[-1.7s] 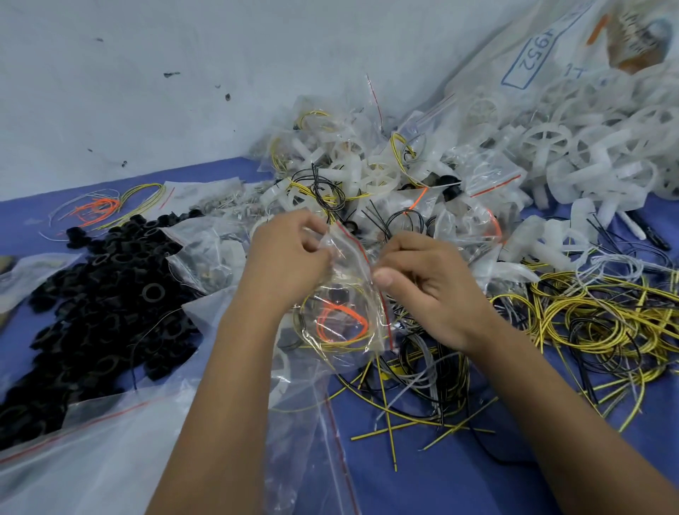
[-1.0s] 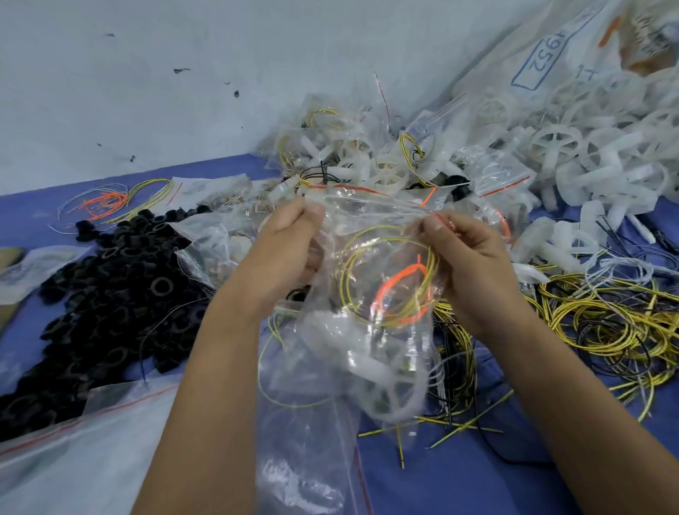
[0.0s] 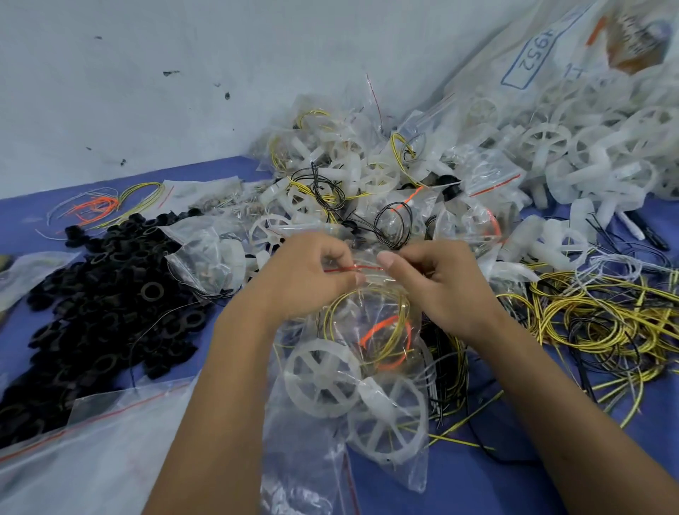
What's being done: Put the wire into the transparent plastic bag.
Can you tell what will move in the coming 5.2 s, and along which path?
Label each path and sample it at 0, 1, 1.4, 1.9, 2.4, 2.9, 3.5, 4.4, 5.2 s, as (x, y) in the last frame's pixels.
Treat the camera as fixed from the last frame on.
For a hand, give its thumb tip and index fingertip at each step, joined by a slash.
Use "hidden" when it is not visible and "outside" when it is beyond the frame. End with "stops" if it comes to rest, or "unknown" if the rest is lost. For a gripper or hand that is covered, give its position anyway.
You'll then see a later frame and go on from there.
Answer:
clear zip bag with white wheels and wires: (363, 366) (364, 383) (363, 391) (363, 376) (351, 387) (351, 384) (356, 374) (355, 362) (359, 370)
small clear packet of metal parts: (465, 221) (472, 220) (426, 237) (403, 266) (361, 353) (361, 348) (365, 353) (350, 339) (354, 341)
left hand: (365, 275)/(351, 283) (383, 292)/(363, 293) (376, 306)/(373, 302) (385, 273)/(379, 265) (392, 248)/(392, 246) (386, 244)/(387, 245) (380, 237)/(385, 241) (335, 229)/(332, 245) (294, 290)/(291, 275)
right hand: (382, 255)/(407, 287) (512, 195)/(508, 202) (451, 211)/(459, 197) (403, 250)/(405, 243) (375, 303)/(365, 320) (362, 315)/(367, 327) (365, 283)/(368, 310) (368, 264)/(387, 236) (377, 269)/(371, 247)

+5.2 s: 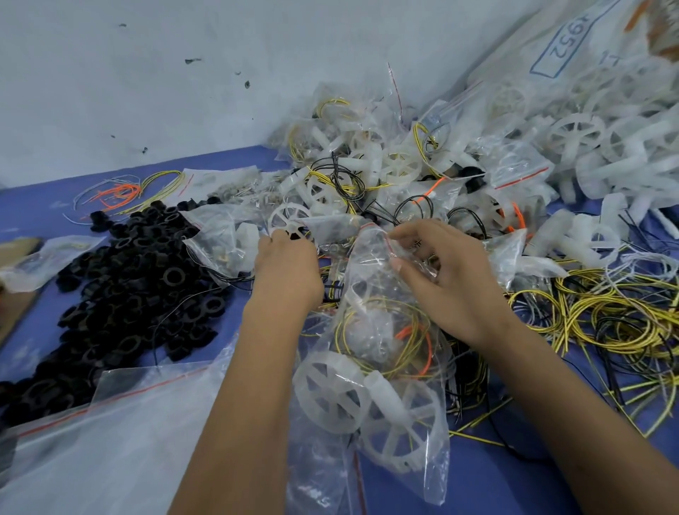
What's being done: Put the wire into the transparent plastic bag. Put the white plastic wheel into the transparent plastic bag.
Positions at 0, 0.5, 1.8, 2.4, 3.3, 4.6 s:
clear zip bag with white wheels and wires: (377, 361) (376, 363) (374, 362) (375, 361) (379, 365) (392, 335)
small dark cylindrical part: hidden hidden hidden (352, 223) hidden (386, 303)
left hand: (312, 279)/(308, 265) (309, 277)/(308, 273) (304, 289)/(310, 282) (347, 225)/(339, 220) (401, 237)/(406, 237) (379, 292)/(379, 222)
right hand: (398, 260)/(393, 238) (391, 262)/(385, 241) (392, 263)/(384, 242) (401, 244)/(401, 206) (421, 229)/(421, 242) (476, 205)/(468, 198)

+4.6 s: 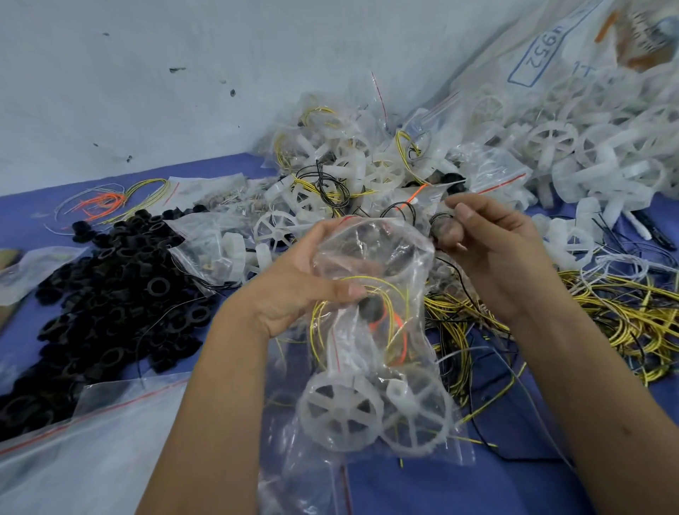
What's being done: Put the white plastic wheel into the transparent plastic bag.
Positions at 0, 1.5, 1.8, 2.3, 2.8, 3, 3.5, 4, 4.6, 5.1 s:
clear zip bag with white wheels and wires: (377, 340) (372, 359) (375, 359) (371, 361) (378, 370) (376, 369) (370, 369) (365, 365) (366, 368) (371, 369)
small clear packet of metal parts: (355, 342) (354, 348) (354, 354) (355, 358) (356, 365) (355, 363) (354, 358) (355, 347) stops
small dark cylindrical part: (370, 309) (381, 322) hidden hidden hidden hidden hidden hidden hidden hidden
left hand: (362, 298)/(362, 229) (362, 324)/(379, 282) (360, 329)/(383, 283) (358, 316)/(376, 274) (358, 330)/(379, 285) (358, 309)/(368, 270) (338, 259)/(330, 241) (320, 222)/(323, 209) (394, 253)/(393, 249) (393, 250)/(391, 252)
right hand: (455, 211)/(446, 204) (420, 268)/(435, 284) (436, 229)/(440, 234) (439, 225)/(431, 228) (461, 202)/(457, 209) (492, 183)/(460, 212) (425, 240)/(431, 249) (417, 250)/(422, 235) (402, 253)/(406, 229) (403, 248)/(400, 249)

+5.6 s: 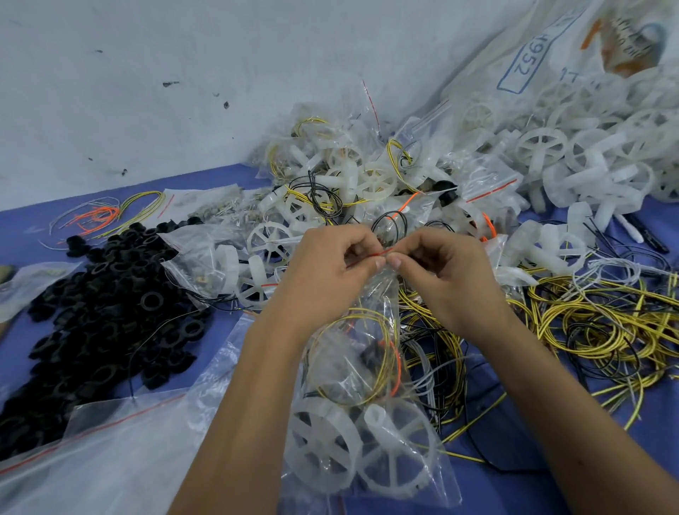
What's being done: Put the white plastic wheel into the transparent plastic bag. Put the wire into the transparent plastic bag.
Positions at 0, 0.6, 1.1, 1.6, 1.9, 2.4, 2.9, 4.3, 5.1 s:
clear zip bag with white wheels and wires: (363, 382) (359, 380) (361, 381) (359, 382) (359, 379) (358, 375) (358, 369) (322, 350) (315, 114)
small clear packet of metal parts: (345, 361) (344, 361) (345, 361) (347, 362) (345, 359) (346, 355) (347, 351) (324, 353) hidden
left hand: (384, 262)/(381, 266) (373, 261)/(370, 264) (374, 263)/(370, 266) (361, 264)/(358, 268) (348, 264)/(346, 268) (338, 259)/(336, 263) (333, 253)/(333, 254) (321, 222)/(327, 223) (324, 141)/(313, 141)
right hand: (390, 261)/(389, 263) (392, 256)/(390, 263) (387, 259)/(382, 260) (390, 258)/(385, 259) (391, 256)/(387, 258) (396, 253)/(393, 255) (402, 248)/(400, 250) (348, 330)/(363, 332) (348, 137)/(352, 124)

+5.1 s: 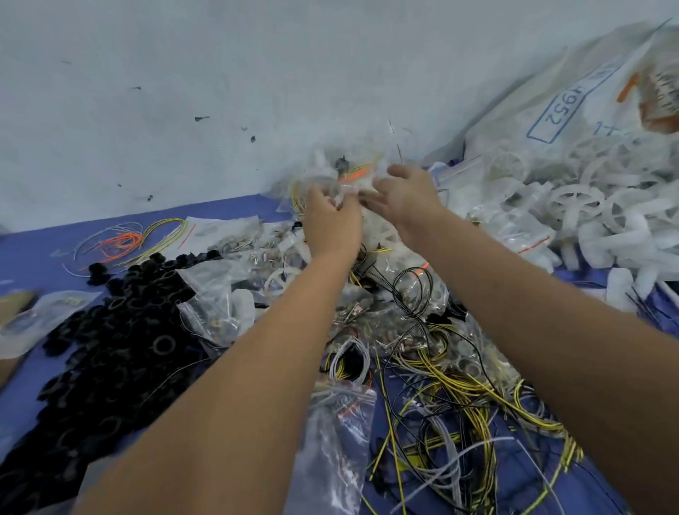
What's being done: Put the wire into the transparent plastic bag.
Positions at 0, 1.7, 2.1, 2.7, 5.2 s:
clear zip bag with white wheels and wires: (345, 175) (350, 202) stops
small clear zip bag: hidden hidden hidden (268, 382) (336, 366)
left hand: (350, 192)/(339, 191) (390, 145)/(401, 150) (445, 169)/(456, 172) (380, 226)/(383, 235) (365, 316)/(362, 327)

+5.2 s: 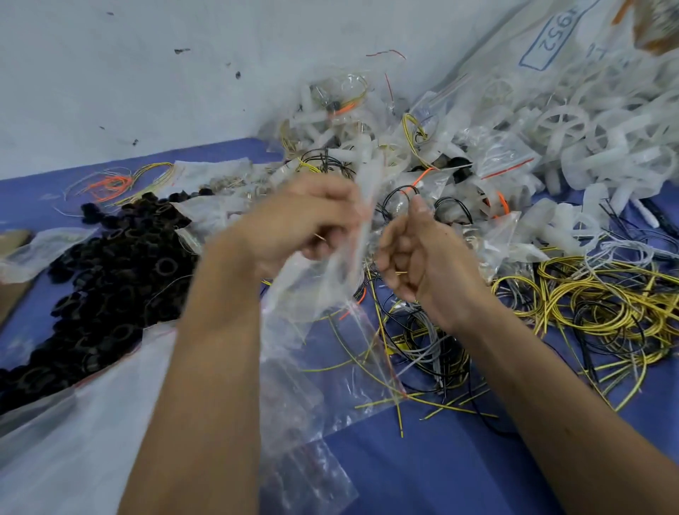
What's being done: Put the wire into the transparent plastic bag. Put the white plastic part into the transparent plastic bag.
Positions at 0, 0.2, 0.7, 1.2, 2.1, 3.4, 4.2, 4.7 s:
small clear zip bag: (329, 260) (354, 286) (339, 295) (324, 259) (325, 277) (334, 277) (343, 285) (338, 278)
small clear packet of metal parts: hidden hidden hidden hidden hidden (443, 204) (402, 221) (363, 260)
left hand: (355, 214)/(353, 222) (396, 258)/(387, 266) (389, 226)/(374, 255) (284, 211)/(264, 209) (321, 244)/(309, 242) (337, 248)/(329, 250) (360, 221)/(349, 224) (376, 211)/(361, 214)
right hand: (412, 195)/(382, 243) (390, 219)/(377, 256) (374, 257)/(373, 261) (397, 243)/(405, 237) (371, 263)/(379, 241) (462, 199)/(450, 196) (408, 237)/(405, 218) (379, 265)/(370, 278)

